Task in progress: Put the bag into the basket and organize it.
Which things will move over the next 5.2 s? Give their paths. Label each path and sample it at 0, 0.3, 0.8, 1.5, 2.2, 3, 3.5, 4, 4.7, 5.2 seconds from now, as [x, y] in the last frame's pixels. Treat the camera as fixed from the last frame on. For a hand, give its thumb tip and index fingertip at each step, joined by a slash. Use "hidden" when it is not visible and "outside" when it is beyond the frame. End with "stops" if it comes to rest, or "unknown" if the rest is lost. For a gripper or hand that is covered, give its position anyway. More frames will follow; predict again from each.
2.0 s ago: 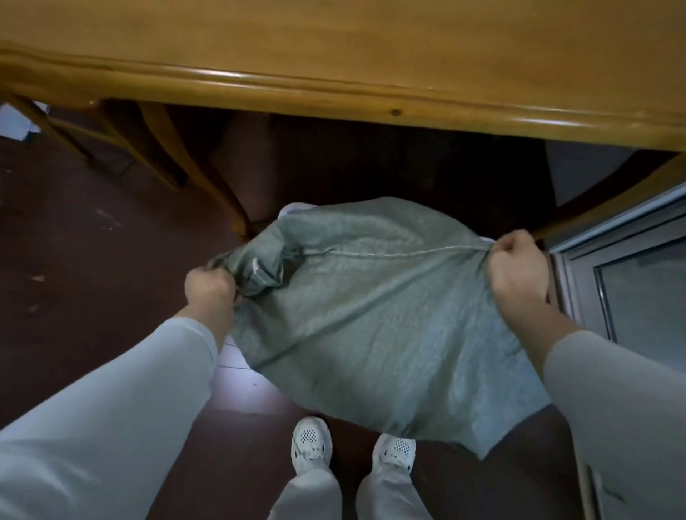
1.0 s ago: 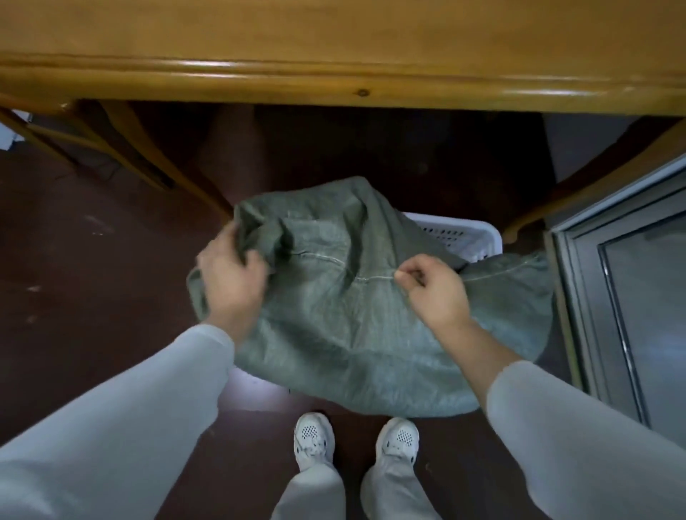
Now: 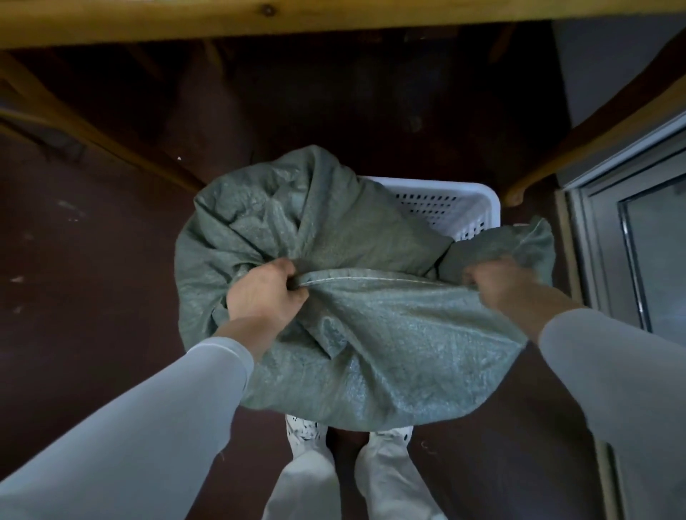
green woven sack: [343, 295] [340, 295] [332, 301] [310, 251] [256, 264] [272, 296] [301, 302] [262, 244] [214, 286] [273, 282]
left hand: [301, 282]/[293, 272] [293, 286]/[279, 260] [270, 273]/[260, 271] [117, 65]/[118, 104] outside [249, 199]/[234, 47] [315, 278]/[332, 227] [248, 51]/[193, 1] [191, 46]/[213, 88] [182, 242]/[181, 245]
right hand: [491, 291]/[471, 284] [504, 291]/[492, 275] [489, 281]/[490, 284] outside unknown

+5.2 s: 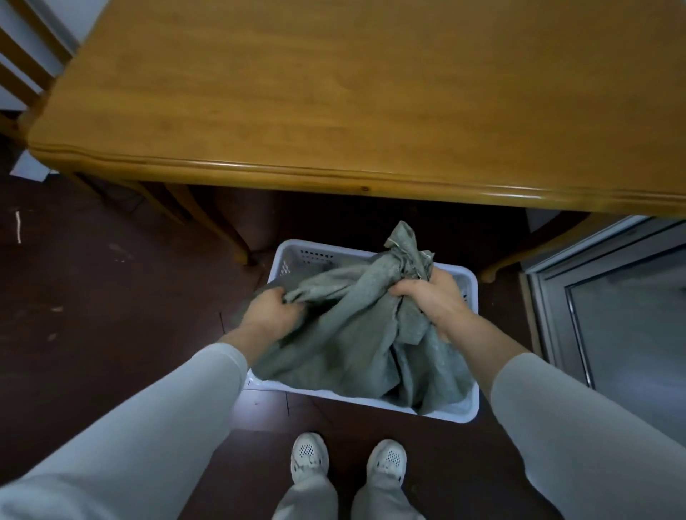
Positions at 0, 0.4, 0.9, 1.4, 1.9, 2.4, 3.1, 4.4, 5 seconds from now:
green woven sack: [359, 327] [372, 300] [390, 290] [398, 268] [421, 341] [402, 381] [384, 353] [378, 327] [378, 332]
left hand: [304, 300]/[295, 301] [307, 202]/[302, 204] [295, 151]/[282, 161] [296, 70]/[308, 96] [509, 328]/[417, 173] [419, 330]/[424, 334] [405, 359]/[391, 330] [367, 333]/[355, 324] [358, 345]/[355, 316]
right hand: [389, 291]/[392, 279] [440, 230]/[458, 211] [497, 197]/[514, 170] [556, 94]/[575, 63] [449, 224]/[426, 242] [416, 373]/[412, 270] [404, 310]/[404, 312] [383, 355]/[376, 302] [395, 354]/[392, 319]

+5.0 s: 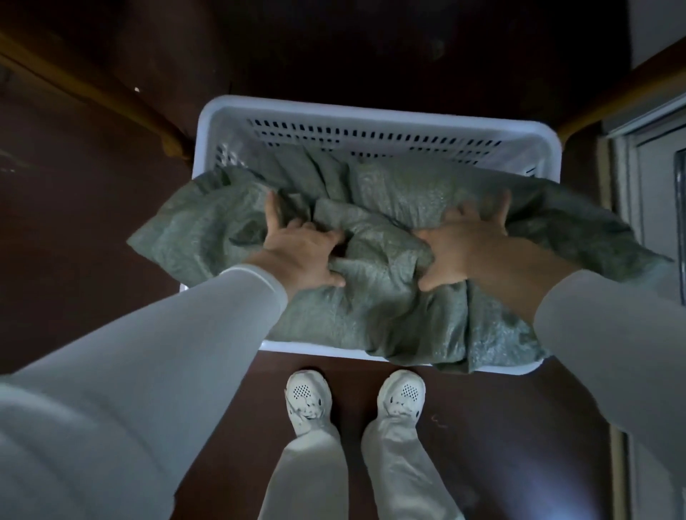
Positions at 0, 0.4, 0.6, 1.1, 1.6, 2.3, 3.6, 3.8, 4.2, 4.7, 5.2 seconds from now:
green woven sack: [386, 252] [385, 259] [385, 263] [393, 258] [405, 259] hidden hidden hidden hidden hidden hidden
left hand: [351, 278]/[344, 227] [347, 302]/[341, 217] [352, 296]/[338, 231] [318, 200]/[296, 103] [284, 218]/outside unknown
right hand: [418, 290]/[410, 226] [425, 289]/[429, 247] [428, 286]/[431, 252] [486, 189]/[473, 153] [515, 178]/[586, 82] unknown

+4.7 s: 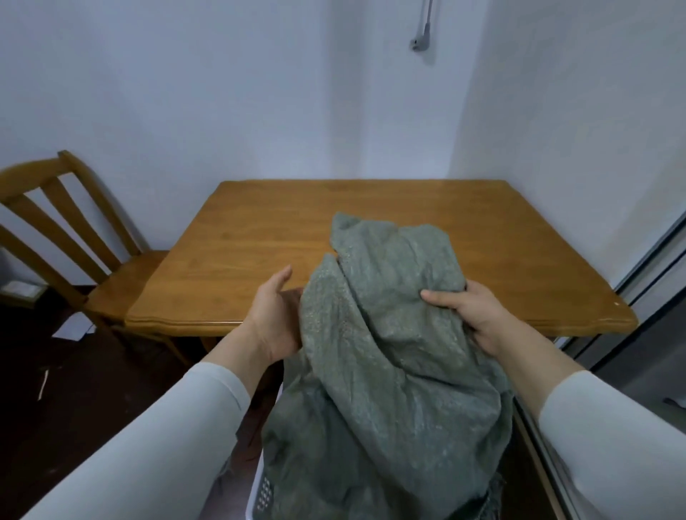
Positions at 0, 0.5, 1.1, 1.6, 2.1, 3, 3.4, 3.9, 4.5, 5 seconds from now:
green woven sack: [386, 375] [386, 344] [384, 327] [380, 302] [363, 421] [374, 452] [377, 430] [372, 448] [378, 415] [370, 393]
left hand: [304, 270]/[341, 287] [310, 263]/[298, 271] [236, 203]/[219, 206] [181, 137]/[178, 140] [378, 251]/[377, 257] [380, 410]/[385, 395] [374, 474]/[374, 372] [358, 433]/[358, 422] [349, 393]/[312, 404] [336, 359]/[323, 396]
right hand: [418, 296]/[424, 279] [495, 255]/[480, 260] [584, 227]/[589, 221] [657, 156]/[644, 159] [347, 328]/[378, 283] [392, 457]/[365, 366] [411, 404]/[416, 401] [378, 422]/[380, 368] [405, 384]/[418, 363] [388, 359]/[399, 337]

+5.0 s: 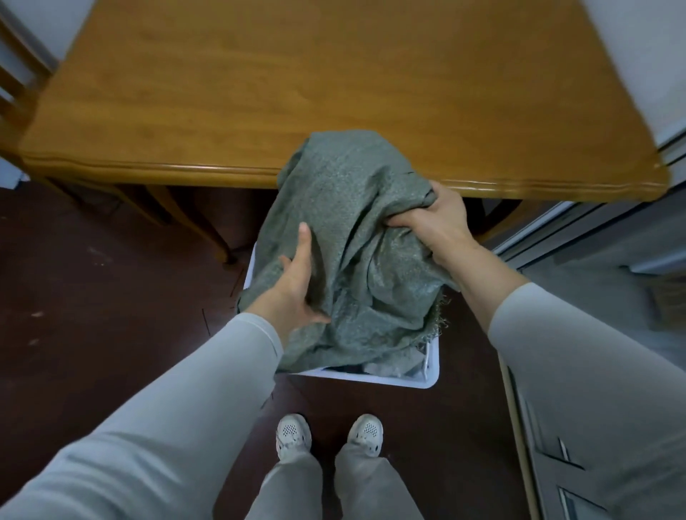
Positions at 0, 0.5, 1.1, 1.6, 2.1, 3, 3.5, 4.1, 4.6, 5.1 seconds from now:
green woven sack: [354, 257] [352, 232] [365, 239] [499, 211] outside outside outside outside [673, 508] outside
left hand: [311, 216]/[296, 258] [316, 182]/[306, 226] [304, 185]/[304, 216] [446, 246]/[351, 168] [671, 339]/[613, 215] outside outside/[678, 331] outside outside outside/[628, 304]
right hand: [381, 219]/[398, 190] [395, 189]/[419, 151] [423, 187]/[463, 137] outside outside unknown

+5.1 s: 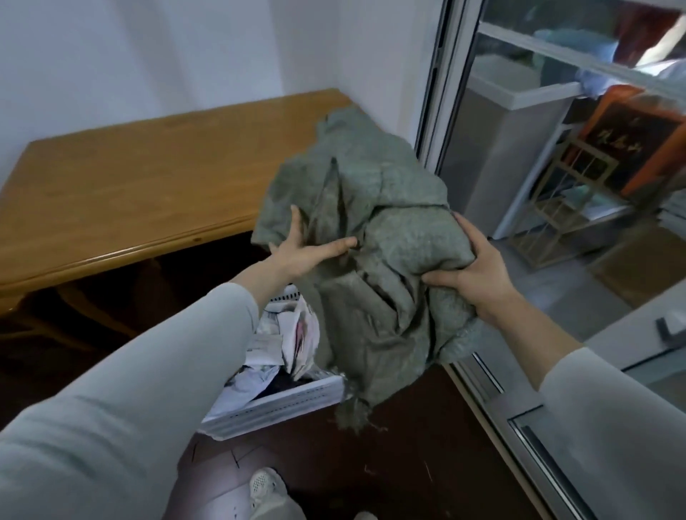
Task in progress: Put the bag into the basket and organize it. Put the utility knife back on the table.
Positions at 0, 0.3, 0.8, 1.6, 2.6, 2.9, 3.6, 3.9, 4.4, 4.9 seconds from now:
green woven sack: [375, 257] [412, 292] [472, 393] outside outside stops
green utility knife: hidden hidden hidden hidden outside outside outside outside outside [432, 484]
left hand: [359, 229]/[294, 207] [421, 259]/[422, 276] [466, 400]/[470, 386] outside outside outside outside outside outside [385, 441]/[381, 451]
right hand: [420, 278]/[447, 214] [449, 306]/[475, 274] [498, 419]/[525, 416] outside outside outside outside outside outside [435, 502]/[425, 484]

